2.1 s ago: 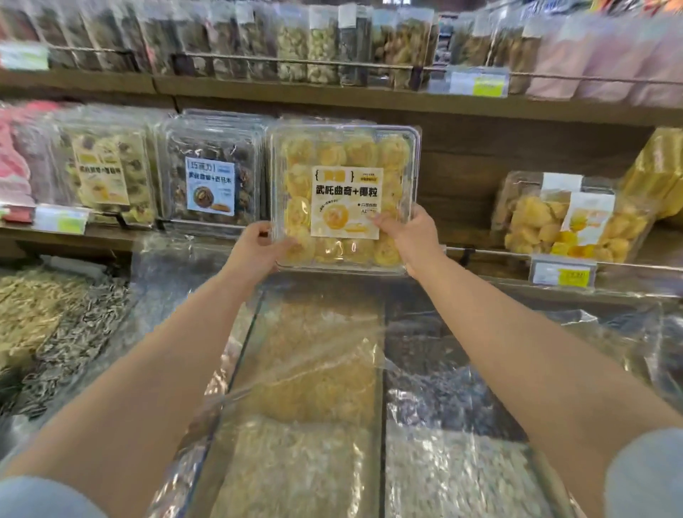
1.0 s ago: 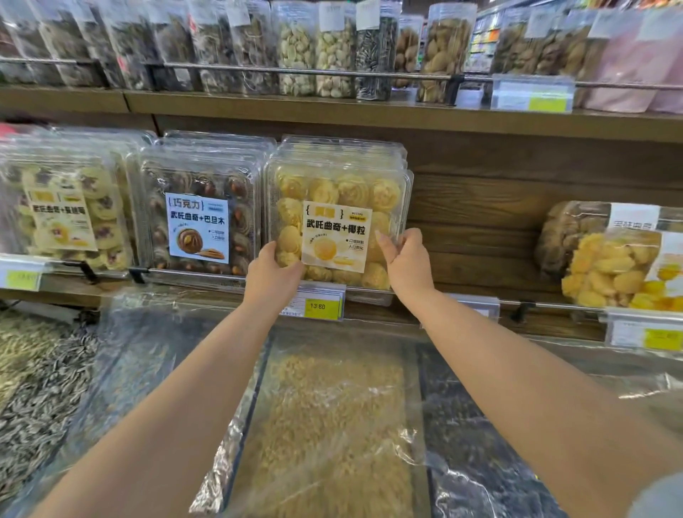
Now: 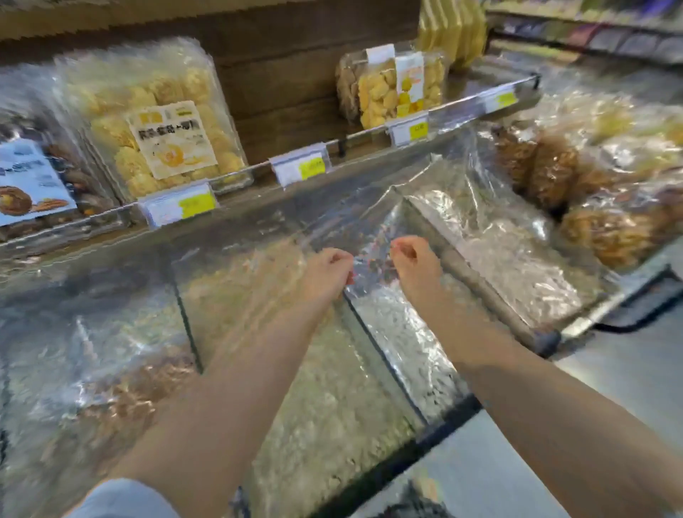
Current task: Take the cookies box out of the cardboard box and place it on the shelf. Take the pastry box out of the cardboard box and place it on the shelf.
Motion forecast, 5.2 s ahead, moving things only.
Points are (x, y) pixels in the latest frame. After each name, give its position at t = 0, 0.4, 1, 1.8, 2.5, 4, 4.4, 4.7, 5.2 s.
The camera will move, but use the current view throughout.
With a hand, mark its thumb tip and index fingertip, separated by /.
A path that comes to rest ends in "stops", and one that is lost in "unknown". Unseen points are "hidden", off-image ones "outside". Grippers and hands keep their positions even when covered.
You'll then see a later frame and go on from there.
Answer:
left hand: (349, 263)/(355, 266) (613, 453)/(629, 454) outside outside outside outside outside outside outside
right hand: (391, 249)/(390, 248) (653, 478)/(651, 473) outside outside outside outside outside outside outside

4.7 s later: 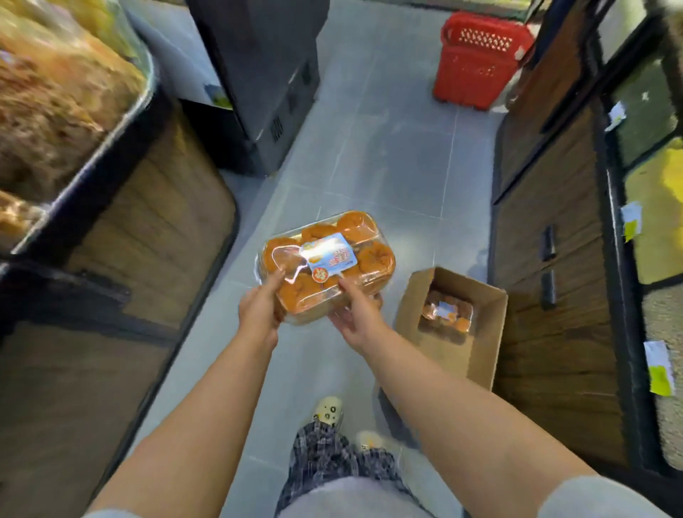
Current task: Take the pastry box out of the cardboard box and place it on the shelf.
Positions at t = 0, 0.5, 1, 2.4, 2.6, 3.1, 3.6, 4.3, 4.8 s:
clear box of orange pastries with blue label: (326, 262) (63, 420) outside hidden hidden outside hidden hidden hidden
left hand: (290, 270)/(286, 280) outside outside unknown
right hand: (334, 281)/(353, 283) (64, 426)/(64, 368) outside unknown

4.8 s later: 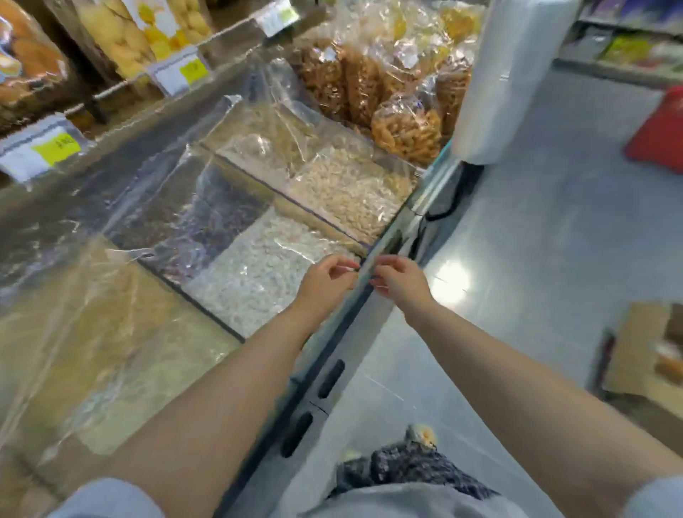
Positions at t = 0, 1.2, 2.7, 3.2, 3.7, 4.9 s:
clear box of orange pastries with blue label: (670, 358) (670, 358) (673, 352) (665, 350) outside outside
left hand: (350, 274)/(356, 270) outside (674, 356)/(652, 346) (663, 351)/(649, 342) outside outside
right hand: (379, 268)/(374, 263) outside outside outside/(668, 380) outside outside

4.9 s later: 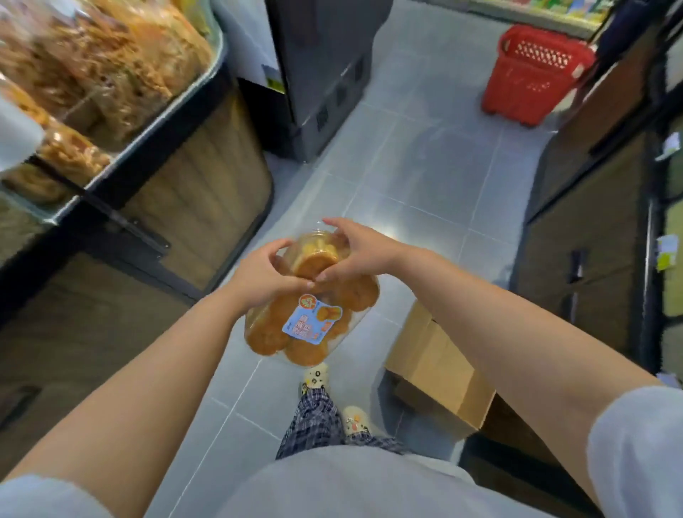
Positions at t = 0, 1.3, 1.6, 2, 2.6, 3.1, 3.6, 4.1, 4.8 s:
clear box of orange pastries with blue label: (311, 304) outside outside outside outside outside outside outside outside
left hand: (318, 290)/(298, 243) outside outside outside outside outside outside outside outside
right hand: (317, 278)/(325, 221) outside outside outside outside outside outside outside outside

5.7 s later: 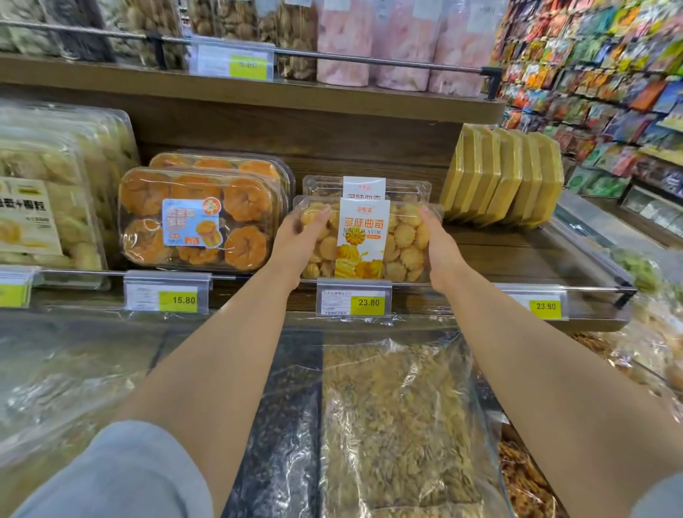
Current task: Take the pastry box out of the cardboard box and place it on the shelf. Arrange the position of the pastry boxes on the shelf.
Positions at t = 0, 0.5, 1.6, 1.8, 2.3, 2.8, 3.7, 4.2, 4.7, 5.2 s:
large clear box of yellow coconut cookies: (27, 217) (27, 217) (27, 217) (27, 217) (20, 204) (28, 207) outside stops
clear box of orange pastries with blue label: (198, 221) (198, 221) (217, 223) (203, 220) (192, 222) stops
small clear box of yellow cookies with white and yellow label: (363, 240) (366, 239) (385, 241) stops
left hand: (327, 209)/(316, 209) (309, 228)/(288, 219) (145, 229)/(124, 210) (89, 240)/(98, 223) outside outside outside outside outside outside
right hand: (417, 208)/(403, 226) (419, 242)/(430, 234) (260, 209)/(287, 216) (208, 209)/(245, 189) (38, 192)/(93, 180) (83, 178)/(121, 176) outside outside outside outside

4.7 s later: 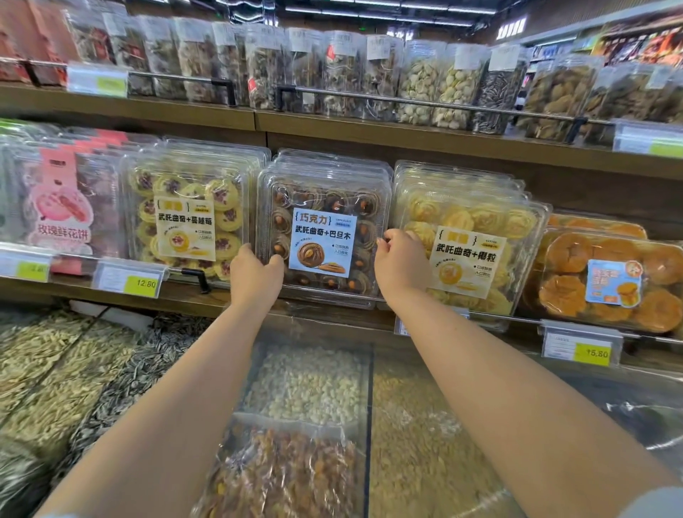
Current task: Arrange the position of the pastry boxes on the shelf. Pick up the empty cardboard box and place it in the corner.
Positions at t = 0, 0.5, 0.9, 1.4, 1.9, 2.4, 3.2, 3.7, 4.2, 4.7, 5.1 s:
left hand: (273, 257)/(247, 247) (285, 267)/(255, 263) (344, 258)/(335, 247) (413, 282)/(378, 271) (447, 342)/(430, 323) outside unknown
right hand: (384, 235)/(386, 231) (388, 235)/(391, 229) (443, 245)/(452, 225) (523, 268)/(523, 259) (547, 311)/(542, 299) outside unknown

